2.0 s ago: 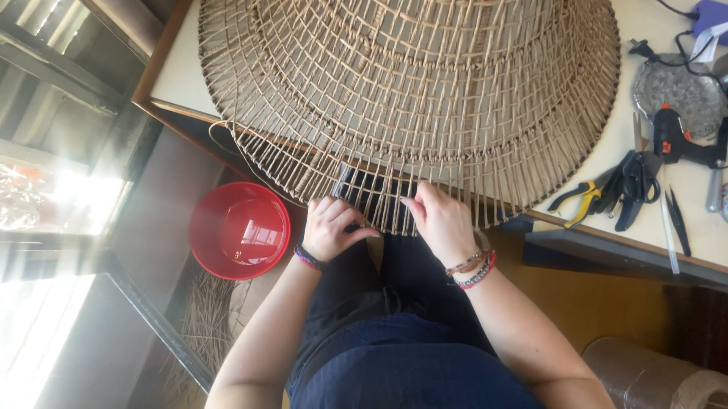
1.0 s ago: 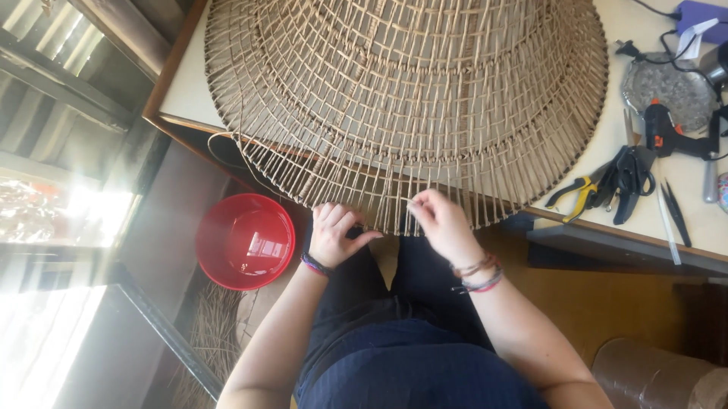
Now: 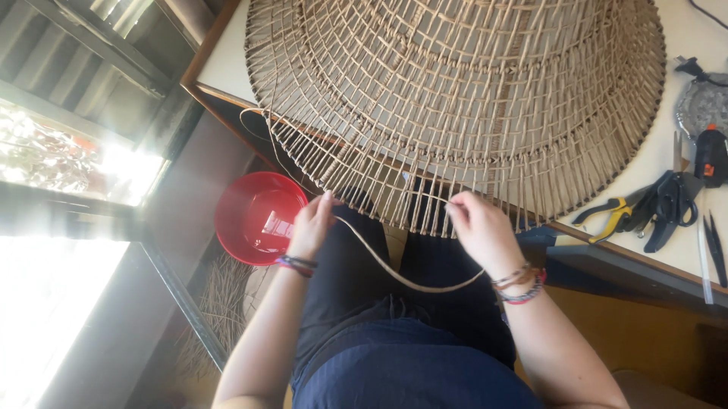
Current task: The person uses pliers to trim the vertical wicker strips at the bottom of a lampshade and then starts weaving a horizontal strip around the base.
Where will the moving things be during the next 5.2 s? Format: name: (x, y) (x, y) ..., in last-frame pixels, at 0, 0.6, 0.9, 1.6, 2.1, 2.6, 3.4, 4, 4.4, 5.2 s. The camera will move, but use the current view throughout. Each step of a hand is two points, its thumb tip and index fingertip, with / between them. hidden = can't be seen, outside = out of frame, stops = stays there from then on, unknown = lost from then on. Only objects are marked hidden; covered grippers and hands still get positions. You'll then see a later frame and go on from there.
woven wicker lampshade: (455, 97) (440, 94) (438, 91) (433, 83) (434, 78) (435, 84) (443, 92) (449, 89) (445, 85) (440, 88)
long thin wicker strip: (409, 284) (458, 213) (415, 199) (464, 214) (473, 215) (462, 210) (405, 192) (417, 194) (409, 196) (460, 208)
left hand: (328, 193)/(338, 202) (371, 205)/(375, 216) (371, 211)/(368, 231) (371, 210)/(369, 236) (371, 211)/(354, 238) (368, 211)/(367, 233) stops
right hand: (446, 209)/(449, 206) (527, 235)/(538, 245) (436, 208)/(442, 213) (531, 239)/(529, 242) (542, 242)/(541, 242) (525, 234)/(529, 239) (420, 199)/(432, 206) (444, 206)/(457, 213) (420, 210)/(432, 204) (518, 233)/(527, 240)

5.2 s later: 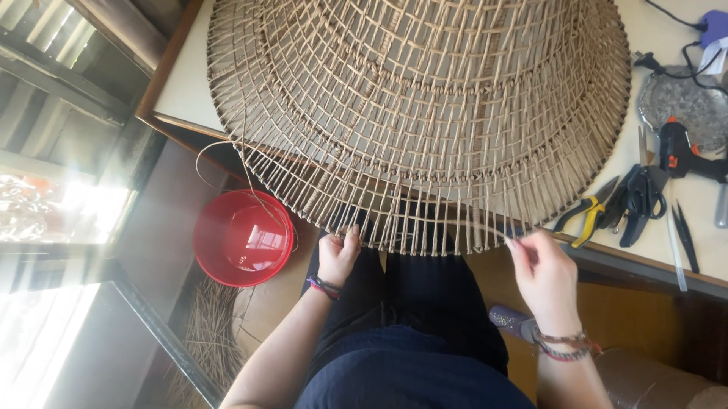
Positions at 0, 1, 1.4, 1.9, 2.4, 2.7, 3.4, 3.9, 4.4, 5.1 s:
long thin wicker strip: (449, 222) (448, 215) (457, 228) (464, 229) (466, 227) (402, 216) (453, 228) (459, 228) (463, 227) (392, 219)
right hand: (509, 243)/(518, 249) (505, 236)/(513, 233) (529, 250)/(540, 255) (530, 246)/(544, 261) (532, 244)/(545, 258) (423, 221)/(434, 226) (525, 251)/(534, 259) (528, 242)/(539, 248) (530, 244)/(541, 253) (403, 236)/(421, 232)

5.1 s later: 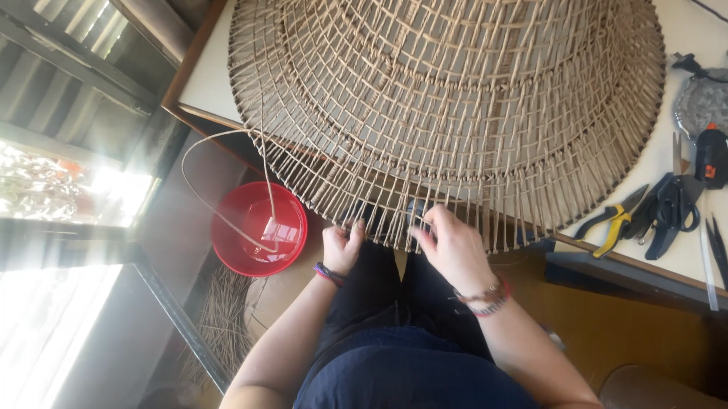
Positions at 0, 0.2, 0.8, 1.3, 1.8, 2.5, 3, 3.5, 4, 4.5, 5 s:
woven wicker lampshade: (446, 106) (446, 105) (445, 109) (443, 109) (442, 107) (453, 109) (448, 101) (452, 103) (448, 104) (433, 104) (426, 101)
long thin wicker strip: (400, 212) (460, 221) (464, 222) (459, 222) (446, 219) (430, 214) (462, 220) (408, 215) (420, 220) (410, 217) (419, 218)
left hand: (362, 221)/(358, 245) (363, 223)/(362, 243) (362, 221)/(354, 248) (364, 223)/(368, 245) (364, 222)/(368, 245) (363, 219)/(369, 241) (354, 218)/(359, 239) (360, 220)/(365, 240) (359, 221)/(360, 242) (268, 193)/(274, 187) (279, 148)/(283, 134)
right hand: (410, 230)/(429, 228) (523, 239)/(537, 247) (532, 240)/(540, 243) (514, 239)/(530, 241) (491, 236)/(504, 232) (464, 227)/(472, 232) (527, 233)/(542, 245) (431, 223)/(446, 233) (454, 229)/(471, 250) (442, 226)/(475, 248) (451, 225)/(484, 249)

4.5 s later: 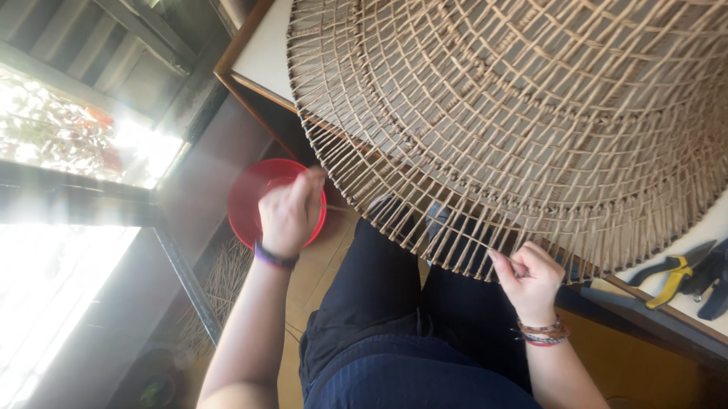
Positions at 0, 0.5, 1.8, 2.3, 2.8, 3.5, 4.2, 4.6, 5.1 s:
woven wicker lampshade: (510, 119) (503, 116) (521, 133) (533, 138) (558, 142) (558, 142) (501, 132) (486, 139) (518, 147)
long thin wicker strip: (457, 233) (466, 236) (469, 235) (472, 233) (510, 256) (532, 264) (485, 246) (449, 240) (420, 235)
yellow and black pliers: (673, 269) (673, 269) (673, 269) (673, 269) (673, 269) (689, 269) (688, 287) (699, 327) (631, 287)
left hand: (316, 182)/(322, 177) (333, 136)/(338, 121) (404, 222)/(421, 212) (407, 234)/(418, 215) (488, 305)/(504, 282) (520, 294)/(508, 306) (437, 255)/(439, 265) (398, 237)/(382, 255) (390, 250)/(397, 253)
right hand: (492, 250)/(522, 280) (501, 251)/(532, 283) (503, 246)/(526, 282) (506, 242)/(525, 278) (490, 298)/(491, 292) (631, 278)/(682, 279) (663, 311)/(694, 319) (663, 359)/(668, 322) (580, 328)/(581, 305)

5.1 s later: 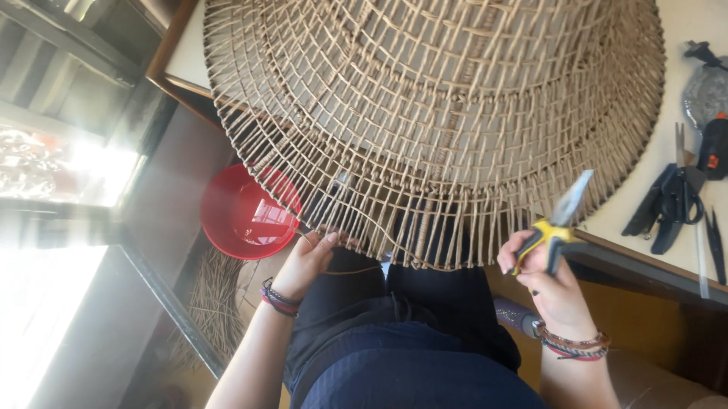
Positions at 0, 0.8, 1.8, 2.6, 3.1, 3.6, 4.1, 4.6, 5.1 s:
woven wicker lampshade: (435, 114) (422, 127) (418, 128) (436, 121) (440, 120) (440, 118) (441, 120) (448, 122) (451, 121)
long thin wicker strip: (364, 216) (355, 210) (399, 249) (425, 241) (398, 239) (405, 231) (441, 245) (436, 236) (477, 248)
yellow and black pliers: (553, 229) (406, 267) (444, 285) (494, 290) (443, 273) (450, 277) (521, 289) (473, 278) (526, 286)
left hand: (336, 235)/(345, 237) (341, 224)/(338, 219) (393, 243)/(392, 242) (368, 224)/(368, 209) (396, 232)/(389, 234) (399, 229)/(396, 227) (400, 242)/(389, 220) (432, 236)/(423, 242) (475, 259)/(483, 236)
right hand: (518, 278)/(513, 256) (427, 315)/(400, 273) (462, 313)/(446, 299) (513, 316)/(510, 287) (476, 314)/(435, 289) (464, 303)/(440, 294) (540, 314)/(535, 291) (489, 306)/(462, 287) (541, 312)/(535, 285)

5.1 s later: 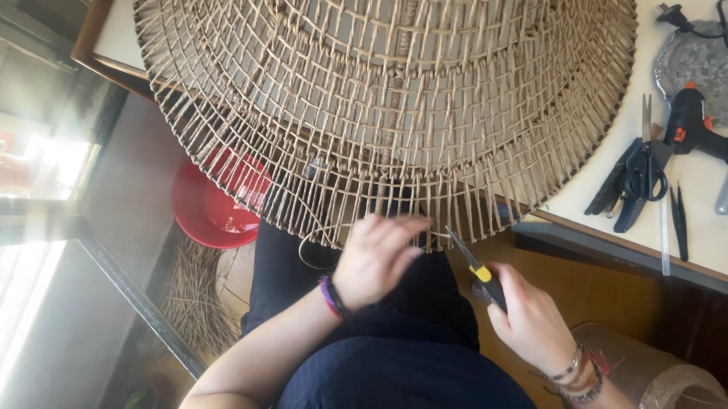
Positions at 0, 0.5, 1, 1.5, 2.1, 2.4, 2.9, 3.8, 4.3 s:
woven wicker lampshade: (384, 100) (400, 108) (393, 106) (388, 106) (381, 117) (383, 114) (373, 116) (386, 117) (385, 116)
long thin wicker strip: (435, 234) (409, 228) (410, 225) (439, 221) (357, 248) (327, 233) (334, 221) (350, 223) (379, 237)
yellow and black pliers: (481, 273) (445, 265) (441, 254) (510, 226) (423, 264) (393, 268) (368, 258) (393, 264) (437, 261)
left hand: (420, 249)/(427, 224) (408, 230)/(396, 237) (413, 236)/(401, 229) (389, 230)/(370, 195) (247, 203)/(252, 187) (320, 236)/(320, 241) (328, 225)/(318, 227) (353, 231)/(341, 238) (348, 247)/(336, 220)
right hand: (496, 299)/(491, 271) (477, 299)/(438, 270) (467, 280)/(442, 269) (516, 248)/(521, 222) (443, 282)/(435, 258) (412, 302)/(383, 286) (386, 295)/(363, 284) (418, 300)/(383, 274) (461, 281)/(451, 260)

